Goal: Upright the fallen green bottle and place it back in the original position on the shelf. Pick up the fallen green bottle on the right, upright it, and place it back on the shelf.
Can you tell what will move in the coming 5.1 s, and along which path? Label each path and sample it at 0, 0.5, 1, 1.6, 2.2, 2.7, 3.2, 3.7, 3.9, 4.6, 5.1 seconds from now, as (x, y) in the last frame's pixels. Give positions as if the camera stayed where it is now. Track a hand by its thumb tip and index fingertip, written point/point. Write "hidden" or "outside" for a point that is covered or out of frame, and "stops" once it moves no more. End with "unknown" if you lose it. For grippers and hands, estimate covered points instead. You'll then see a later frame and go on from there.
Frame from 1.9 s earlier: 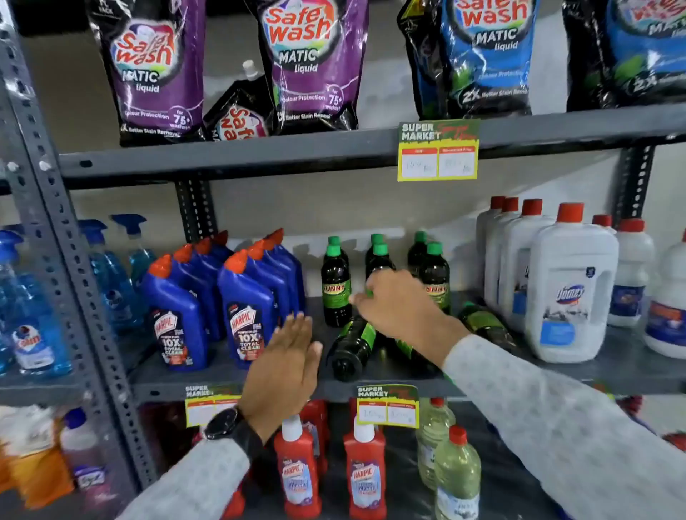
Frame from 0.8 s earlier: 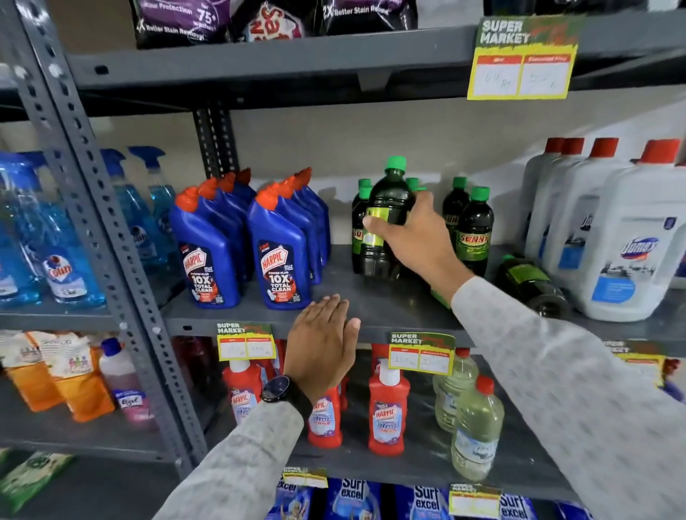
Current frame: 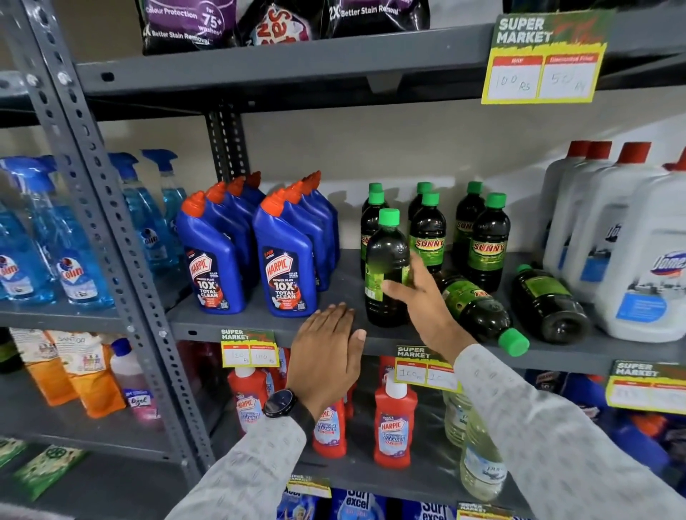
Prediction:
dark Sunny bottle with green cap: (478, 310) (478, 310) (478, 310) (478, 310) (478, 310) (481, 306) (484, 291) (476, 277) (462, 276) (456, 274) (451, 276)
right hand: (380, 287)/(388, 250) (378, 295)/(384, 258) (377, 303)/(384, 263) (366, 305)/(385, 265) (363, 307)/(383, 268) (471, 307)/(483, 279) (489, 304)/(510, 287) (454, 226)/(471, 222) (444, 230)/(463, 228) (444, 312)/(451, 269) (443, 311)/(446, 275)

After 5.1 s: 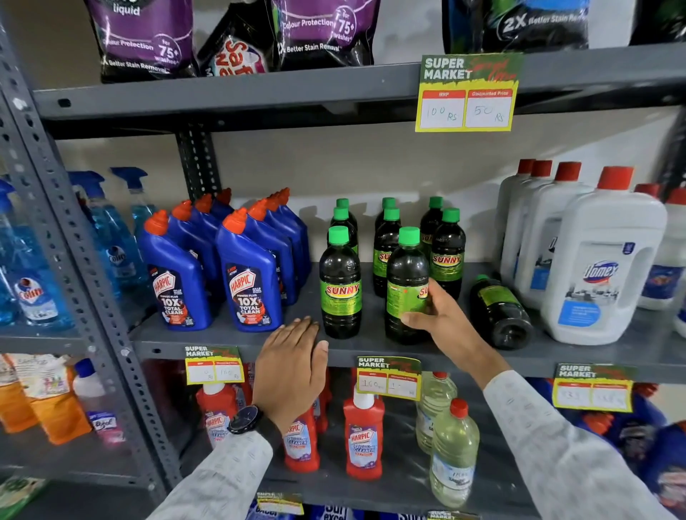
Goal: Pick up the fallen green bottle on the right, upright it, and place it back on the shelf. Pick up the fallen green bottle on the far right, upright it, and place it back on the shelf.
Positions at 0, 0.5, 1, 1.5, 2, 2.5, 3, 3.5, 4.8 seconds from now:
dark Sunny bottle with green cap: (498, 310) (498, 310) (498, 310) (498, 310) (496, 313) (490, 265) (465, 283) (460, 287) (459, 287)
right hand: (401, 322)/(404, 287) (389, 326)/(407, 284) (388, 326)/(405, 285) (394, 312)/(415, 271) (467, 307)/(496, 291) (466, 266)/(497, 258) (444, 306)/(482, 271) (450, 319)/(471, 276) (439, 322)/(467, 282)

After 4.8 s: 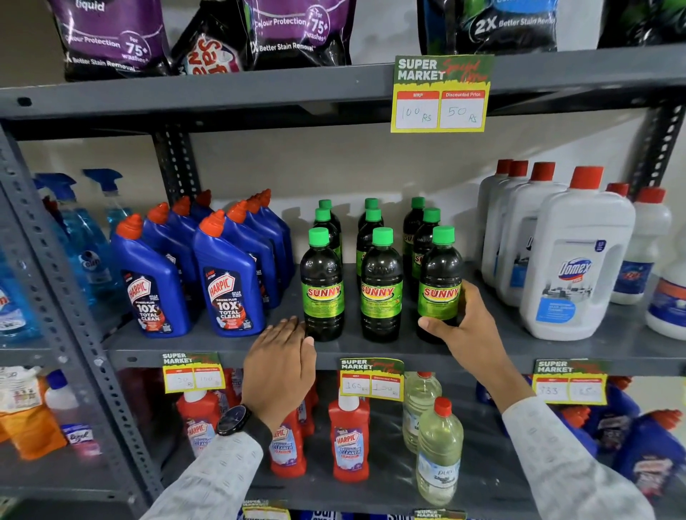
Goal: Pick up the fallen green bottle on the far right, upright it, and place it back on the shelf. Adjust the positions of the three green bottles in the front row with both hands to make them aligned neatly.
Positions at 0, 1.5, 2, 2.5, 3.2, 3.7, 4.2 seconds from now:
left hand: (306, 337)/(300, 330) (329, 329)/(298, 283) (330, 326)/(296, 282) (336, 330)/(324, 304) (394, 323)/(360, 282) stops
right hand: (421, 322)/(448, 281) (355, 329)/(389, 290) (356, 326)/(389, 287) (401, 322)/(432, 290) (433, 327)/(467, 296) stops

